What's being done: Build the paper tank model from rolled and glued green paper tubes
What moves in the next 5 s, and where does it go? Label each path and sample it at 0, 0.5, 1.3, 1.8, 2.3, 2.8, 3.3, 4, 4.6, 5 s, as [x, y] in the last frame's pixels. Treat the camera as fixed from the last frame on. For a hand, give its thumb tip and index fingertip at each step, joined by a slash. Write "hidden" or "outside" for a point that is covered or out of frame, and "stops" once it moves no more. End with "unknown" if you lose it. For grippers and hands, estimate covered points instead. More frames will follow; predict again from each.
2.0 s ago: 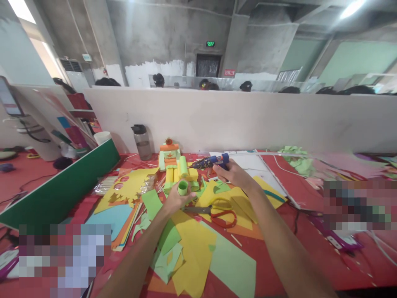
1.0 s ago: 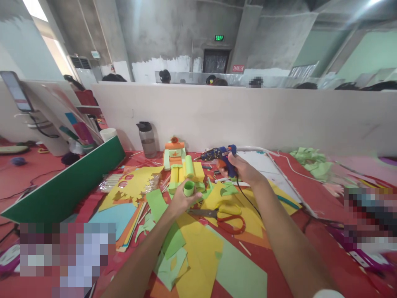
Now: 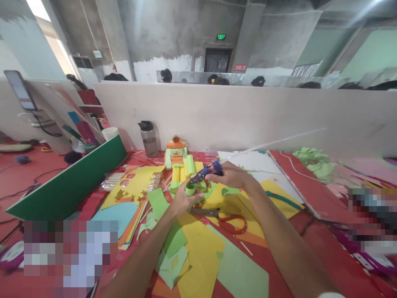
blue hot glue gun: [208, 171] [208, 170] [210, 168] [214, 167] [216, 167] [216, 167] [215, 169] [212, 171] [207, 173] [206, 171]
left hand: [206, 195]/[201, 184] [205, 194]/[199, 187] [206, 195]/[197, 191] [206, 195]/[195, 191] [205, 193]/[194, 192] [205, 194]/[195, 192] [205, 195]/[194, 192] [206, 195]/[196, 191] [206, 195]/[199, 186] [206, 195]/[200, 186]
right hand: [206, 177]/[213, 181] [206, 174]/[215, 181] [209, 172]/[216, 179] [212, 172]/[221, 177] [213, 172]/[220, 178] [214, 172]/[221, 179] [213, 174]/[218, 180] [210, 177]/[216, 182] [206, 177]/[213, 181] [204, 174]/[214, 181]

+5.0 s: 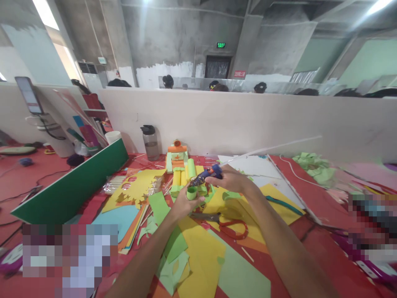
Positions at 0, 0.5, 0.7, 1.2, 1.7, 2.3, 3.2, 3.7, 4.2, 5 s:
blue hot glue gun: [207, 175] [210, 173] [214, 173] [216, 173] [217, 172] [218, 168] [232, 189] [227, 199] stops
right hand: [205, 178]/[215, 185] [208, 178]/[215, 184] [212, 178]/[218, 184] [213, 179]/[219, 184] [215, 177]/[220, 183] [217, 173]/[225, 181] [238, 199]/[240, 201] [232, 206]/[236, 203] [201, 236]/[200, 235] [202, 184]/[207, 185]

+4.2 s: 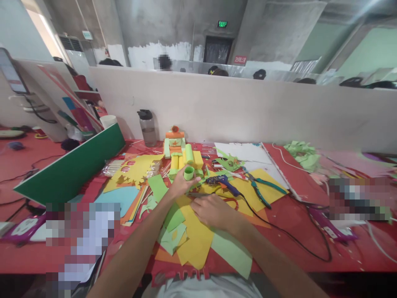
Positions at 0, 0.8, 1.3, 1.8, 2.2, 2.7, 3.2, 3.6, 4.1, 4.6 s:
yellow paper disc: hidden [201, 165] [191, 165] [189, 170] stops
right hand: [197, 211]/[196, 211] [200, 163]/[204, 165] [189, 161]/[192, 161] [187, 165]/[188, 166] [188, 165]/[189, 165] [189, 165]/[190, 163] [191, 168]/[192, 164] [202, 167]/[187, 173] [206, 172]/[189, 180] [204, 170]/[184, 170]

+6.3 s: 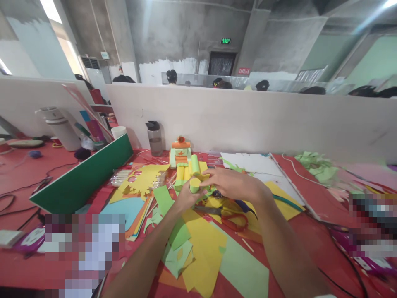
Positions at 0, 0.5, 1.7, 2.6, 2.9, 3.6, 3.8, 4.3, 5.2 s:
green paper tube: [195, 188] [194, 188] [194, 188] [194, 189] [194, 188] [196, 190] [199, 195] [200, 196] [224, 184]
yellow paper disc: [195, 182] [195, 182] [194, 182] [194, 183] [194, 182] [196, 186] [200, 193] [201, 195] [230, 175]
left hand: [209, 191]/[201, 187] [209, 190]/[205, 186] [209, 192]/[200, 189] [209, 190]/[203, 187] [209, 191]/[205, 184] [209, 193]/[202, 190] [211, 198]/[203, 191] [214, 197]/[205, 190] [184, 202]/[185, 200]
right hand: [218, 185]/[203, 192] [211, 188]/[193, 190] [218, 185]/[198, 186] [216, 186]/[198, 188] unknown

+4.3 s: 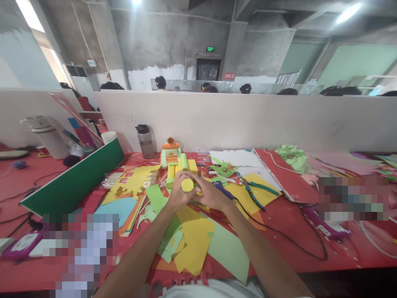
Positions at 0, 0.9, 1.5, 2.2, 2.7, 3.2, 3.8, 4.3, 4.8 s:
green paper tube: [187, 187] [207, 175] [216, 171] [217, 171] [196, 187] [184, 199] [185, 195] [185, 202] [185, 202]
yellow paper disc: [187, 185] [213, 166] [221, 160] [221, 160] [199, 176] [183, 187] [185, 189] [186, 192] [186, 192]
bright green paper strip: [159, 204] [159, 204] [167, 221] [166, 219] [165, 219] [165, 218] [167, 206] [178, 172] [193, 171]
left hand: [200, 187]/[192, 182] [175, 195]/[175, 194] [166, 211]/[173, 205] [167, 208]/[169, 205] [163, 209]/[167, 202] [163, 206]/[163, 203] [169, 198]/[166, 199] [174, 170]/[169, 175] [183, 173]/[181, 174]
right hand: [191, 194]/[187, 172] [203, 178]/[204, 174] [213, 171]/[213, 168] [213, 172]/[214, 168] [192, 192]/[194, 185] [182, 206]/[183, 195] [185, 207]/[183, 197] [199, 191]/[192, 176] [200, 167]/[201, 181]

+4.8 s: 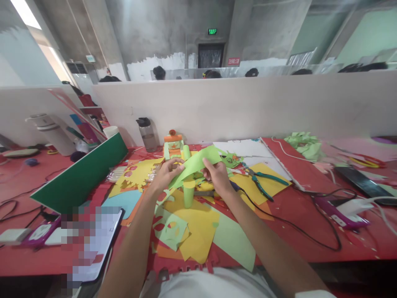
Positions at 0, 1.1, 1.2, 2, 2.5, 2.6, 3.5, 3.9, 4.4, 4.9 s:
blue hot glue gun: [224, 179] [224, 179] [224, 179] [224, 179] [224, 179] [224, 179] [224, 179] [221, 177] [229, 165] [228, 169]
green paper tube: [189, 195] [185, 186] [176, 172] [176, 164] stops
yellow paper disc: [189, 184] [185, 179] [176, 168] [177, 170] [178, 173] stops
bright green paper strip: [196, 164] [216, 154] [221, 152] [216, 156] [214, 169] [216, 172] [193, 200] [197, 207] [200, 205] [199, 205]
left hand: [185, 166]/[184, 166] [188, 194]/[194, 181] [184, 179]/[186, 166] [169, 174]/[180, 161] [168, 174]/[178, 160] [167, 171]/[176, 159] [172, 192]/[174, 194] [178, 200]/[175, 203] [175, 195]/[176, 201] [175, 196]/[176, 200]
right hand: [203, 159]/[205, 173] [228, 152]/[230, 157] [230, 151]/[232, 158] [224, 154]/[228, 157] [220, 166]/[220, 150] [221, 170]/[219, 154] [221, 175]/[217, 163] [228, 184]/[218, 171] [235, 172]/[232, 159] [232, 175]/[233, 162]

